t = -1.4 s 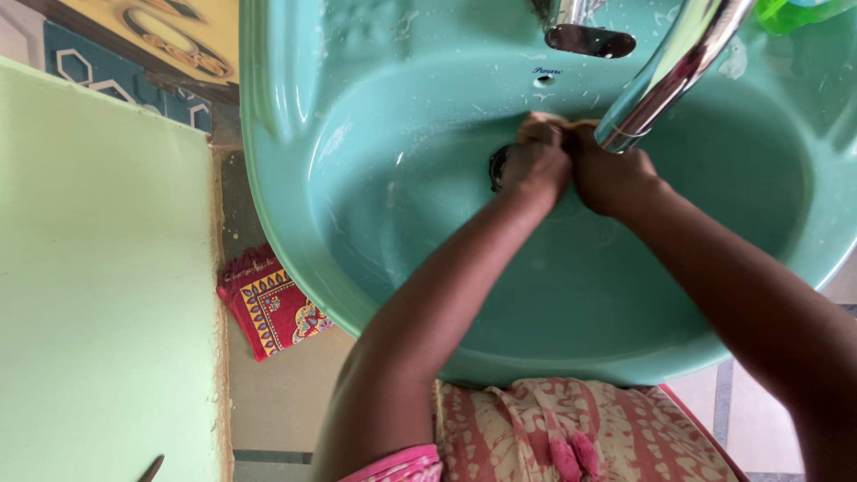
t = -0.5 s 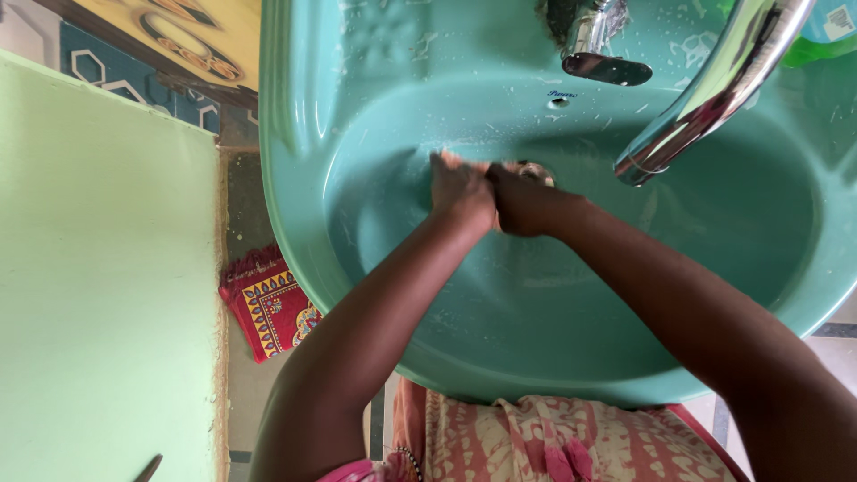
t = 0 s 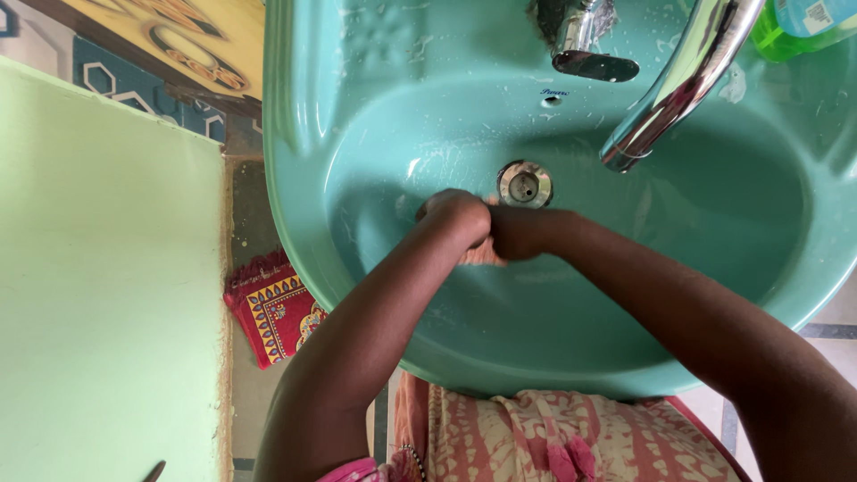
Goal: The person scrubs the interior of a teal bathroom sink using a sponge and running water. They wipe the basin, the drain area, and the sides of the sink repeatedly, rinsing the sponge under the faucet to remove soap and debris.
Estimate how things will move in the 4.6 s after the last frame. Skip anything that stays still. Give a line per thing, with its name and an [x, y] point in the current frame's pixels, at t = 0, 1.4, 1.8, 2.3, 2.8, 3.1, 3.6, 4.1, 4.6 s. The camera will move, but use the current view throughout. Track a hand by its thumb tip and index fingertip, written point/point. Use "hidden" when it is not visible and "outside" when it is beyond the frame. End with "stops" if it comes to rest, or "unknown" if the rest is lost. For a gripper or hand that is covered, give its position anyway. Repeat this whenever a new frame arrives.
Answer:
orange scrubbing sponge: [482, 241] [469, 106] [473, 134] [480, 121] [485, 124] [487, 75] [480, 94] [452, 112] [445, 142]
left hand: [476, 241]/[473, 218] [472, 144]/[459, 109] [481, 172]/[468, 138] [477, 151]/[469, 123] [479, 146]/[477, 127] [476, 125]/[475, 92] [464, 133]/[464, 116] [454, 138]/[441, 126] [453, 174]/[443, 163]
right hand: [490, 251]/[467, 238] [476, 168]/[475, 112] [484, 188]/[477, 136] [487, 163]/[482, 123] [499, 153]/[490, 136] [507, 127]/[502, 109] [494, 138]/[484, 119] [469, 163]/[461, 122] [464, 183]/[450, 147]

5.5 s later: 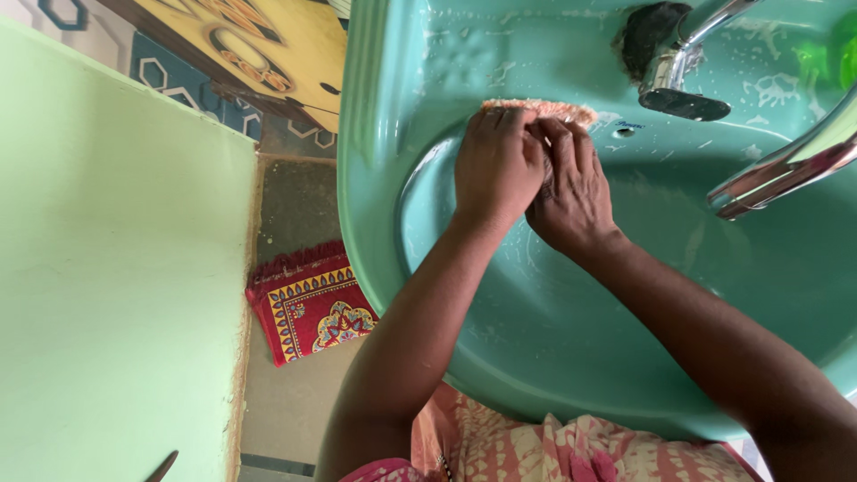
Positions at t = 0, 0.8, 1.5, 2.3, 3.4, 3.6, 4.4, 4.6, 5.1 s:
orange scrubbing sponge: [538, 114] [537, 146] [594, 119] [629, 124] [679, 111] [650, 129] [636, 105] [602, 106] [594, 106]
left hand: [521, 139]/[524, 122] [528, 171]/[528, 166] [567, 170]/[587, 126] [596, 158]/[621, 122] [644, 154]/[676, 109] [622, 151]/[653, 120] [614, 144]/[635, 106] [586, 137]/[583, 115] [578, 127]/[576, 123]
right hand: [527, 182]/[530, 132] [546, 186]/[535, 156] [587, 172]/[597, 140] [632, 172]/[625, 130] [689, 140]/[690, 130] [650, 149]/[652, 148] [626, 151]/[628, 129] [603, 157]/[596, 131] [601, 147]/[597, 124]

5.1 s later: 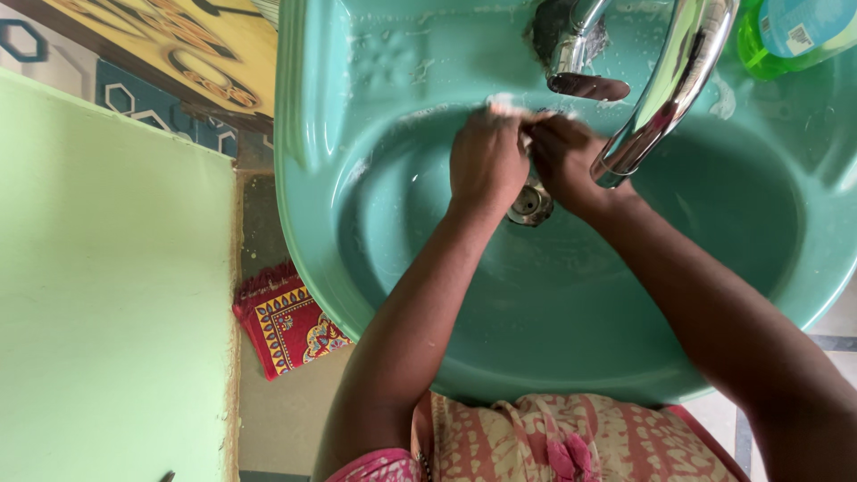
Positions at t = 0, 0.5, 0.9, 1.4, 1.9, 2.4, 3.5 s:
orange scrubbing sponge: [525, 115] [540, 122] [568, 123] [556, 159] [550, 163] [583, 145] [626, 158]
left hand: [513, 135]/[512, 132] [519, 154]/[532, 139] [534, 153]/[554, 127] [535, 184]/[539, 177] [532, 184]/[536, 178] [565, 203]/[576, 150] [575, 205]/[615, 164]
right hand: [537, 152]/[530, 131] [556, 160]/[545, 137] [582, 147]/[572, 131] [558, 192]/[555, 184] [548, 188]/[544, 181] [615, 186]/[623, 175] [626, 172]/[621, 165]

